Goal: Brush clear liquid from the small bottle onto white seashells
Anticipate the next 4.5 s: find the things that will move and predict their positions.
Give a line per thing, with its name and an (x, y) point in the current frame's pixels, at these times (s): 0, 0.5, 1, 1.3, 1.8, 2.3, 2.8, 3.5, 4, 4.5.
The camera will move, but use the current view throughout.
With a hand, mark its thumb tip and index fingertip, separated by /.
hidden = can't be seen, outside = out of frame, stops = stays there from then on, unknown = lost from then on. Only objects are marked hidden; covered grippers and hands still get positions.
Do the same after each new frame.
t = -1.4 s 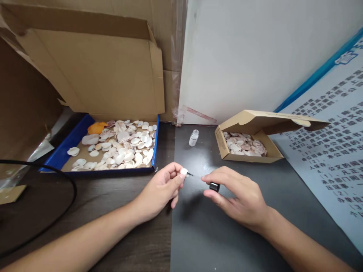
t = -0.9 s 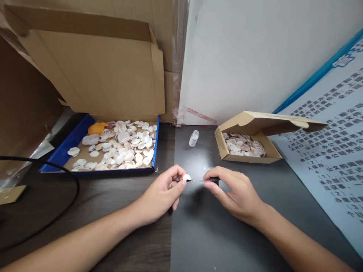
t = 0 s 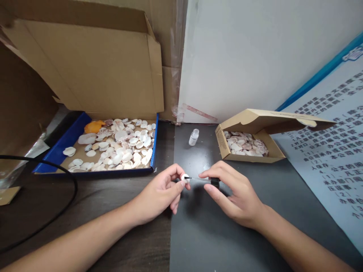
black bottle cap with brush: (214, 182) (214, 177) (214, 183) (212, 186) (215, 183) (215, 179) (214, 180) (216, 182) (214, 183) (214, 190)

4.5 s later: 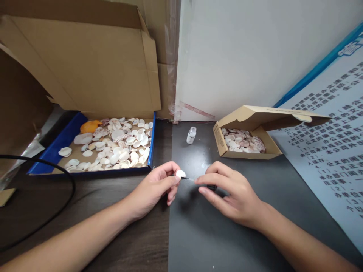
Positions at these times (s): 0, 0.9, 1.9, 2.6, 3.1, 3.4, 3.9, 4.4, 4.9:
black bottle cap with brush: (210, 187) (211, 188) (211, 180) (212, 179) (209, 184) (208, 182) (210, 181) (213, 178) (212, 183)

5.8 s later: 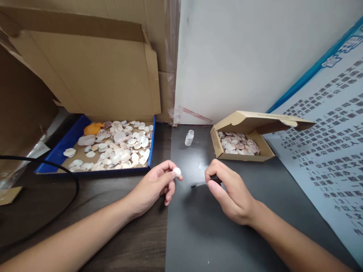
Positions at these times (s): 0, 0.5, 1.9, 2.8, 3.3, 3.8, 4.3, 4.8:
black bottle cap with brush: (214, 180) (208, 178) (204, 179) (204, 180) (203, 175) (203, 183) stops
right hand: (209, 181)/(210, 186) (204, 184)/(196, 176) (199, 182)/(195, 178) (196, 183)/(192, 178) (199, 178)/(192, 173) (197, 183)/(189, 177) stops

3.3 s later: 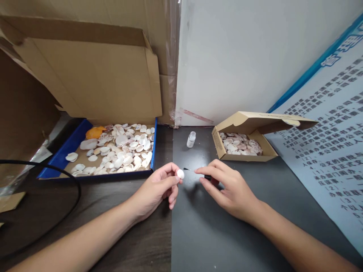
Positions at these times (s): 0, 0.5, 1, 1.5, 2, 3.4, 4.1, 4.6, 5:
black bottle cap with brush: (207, 177) (207, 185) (207, 185) (207, 185) (208, 186) (208, 188) (209, 179) (209, 179) (208, 186)

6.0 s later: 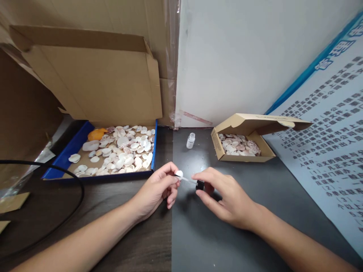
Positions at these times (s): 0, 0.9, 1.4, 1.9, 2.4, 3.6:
black bottle cap with brush: (200, 185) (201, 184) (203, 184) (204, 181) (205, 179) (205, 187)
left hand: (184, 177)/(177, 178) (180, 169)/(177, 175) (179, 168)/(175, 175) (183, 173)/(177, 176) (182, 174)/(177, 177) (181, 177)/(175, 179)
right hand: (201, 190)/(192, 182) (200, 189)/(196, 183) (200, 189)/(199, 185) stops

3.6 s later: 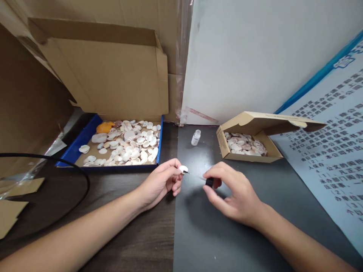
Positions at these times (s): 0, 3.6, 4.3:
small white seashell: (183, 169) (200, 194) (193, 175)
black bottle cap with brush: (209, 182) (198, 178) (212, 170)
left hand: (185, 172)/(179, 173) (201, 198)/(196, 195) (197, 178)/(191, 177)
right hand: (208, 181)/(206, 178) (226, 194)/(221, 189) (208, 174)/(209, 172)

